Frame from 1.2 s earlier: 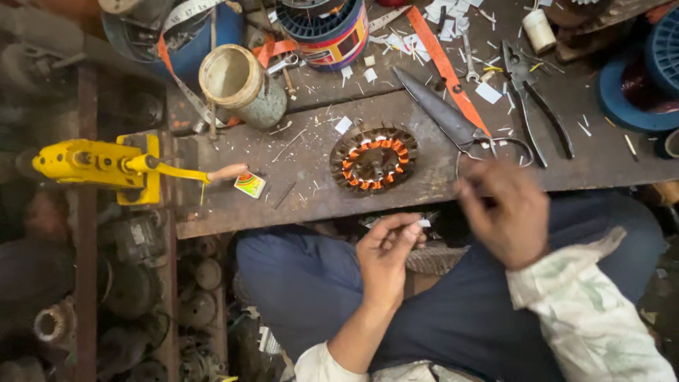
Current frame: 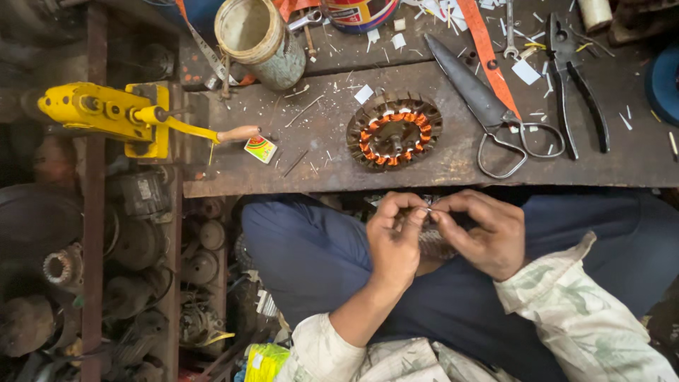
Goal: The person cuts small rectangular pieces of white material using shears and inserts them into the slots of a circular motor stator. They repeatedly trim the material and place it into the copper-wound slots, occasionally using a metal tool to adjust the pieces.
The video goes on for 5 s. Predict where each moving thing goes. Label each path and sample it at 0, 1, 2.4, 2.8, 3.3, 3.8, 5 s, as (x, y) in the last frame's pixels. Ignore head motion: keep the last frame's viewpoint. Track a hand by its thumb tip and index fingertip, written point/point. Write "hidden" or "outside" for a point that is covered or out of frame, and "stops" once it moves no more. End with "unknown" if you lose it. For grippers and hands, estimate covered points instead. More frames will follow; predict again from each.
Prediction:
circular copper-wound motor stator: (395, 133) (395, 133) (395, 133) (409, 133) (412, 154) (406, 138) (401, 114)
small white insulation piece: (429, 210) (429, 208) (426, 206) (471, 179) (447, 180) (420, 180) (406, 115)
left hand: (423, 209)/(422, 205) (423, 213)/(423, 204) (412, 202)/(408, 194) (398, 99)/(391, 90) (405, 145)/(390, 117) (411, 161)/(404, 116) (404, 128)/(394, 109)
right hand: (440, 214)/(442, 204) (438, 220)/(440, 207) (441, 213)/(445, 203) (470, 188)/(471, 172) (418, 222)/(416, 209) (432, 186)/(431, 173) (428, 133)/(424, 113)

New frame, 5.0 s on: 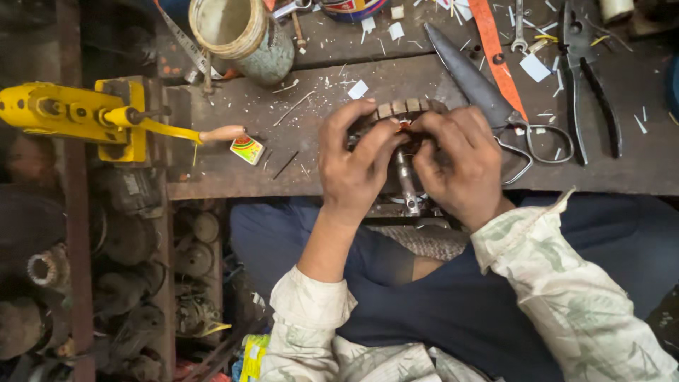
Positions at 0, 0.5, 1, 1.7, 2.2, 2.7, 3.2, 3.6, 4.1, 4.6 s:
circular copper-wound motor stator: (399, 118) (402, 117) (399, 115) (396, 123) (396, 119) (398, 122) (401, 123) (412, 142) (413, 150) (414, 152)
small white insulation piece: (404, 122) (405, 121) (403, 119) (400, 129) (398, 123) (400, 126) (404, 127) (421, 143) (417, 157) (420, 160)
left hand: (401, 134)/(391, 117) (393, 133)/(391, 119) (398, 132)/(387, 122) (388, 139)/(385, 130) (387, 131)/(381, 125) (383, 134)/(382, 126) (384, 141)/(393, 126) (397, 158)/(404, 149) (399, 165)/(401, 155) (399, 165)/(400, 156)
right hand: (428, 141)/(424, 121) (428, 140)/(424, 119) (428, 140)/(423, 121) (422, 152)/(416, 129) (422, 149)/(418, 125) (423, 150)/(420, 126) (425, 146)/(425, 127) (432, 158)/(427, 145) (427, 170)/(424, 157) (425, 170)/(426, 157)

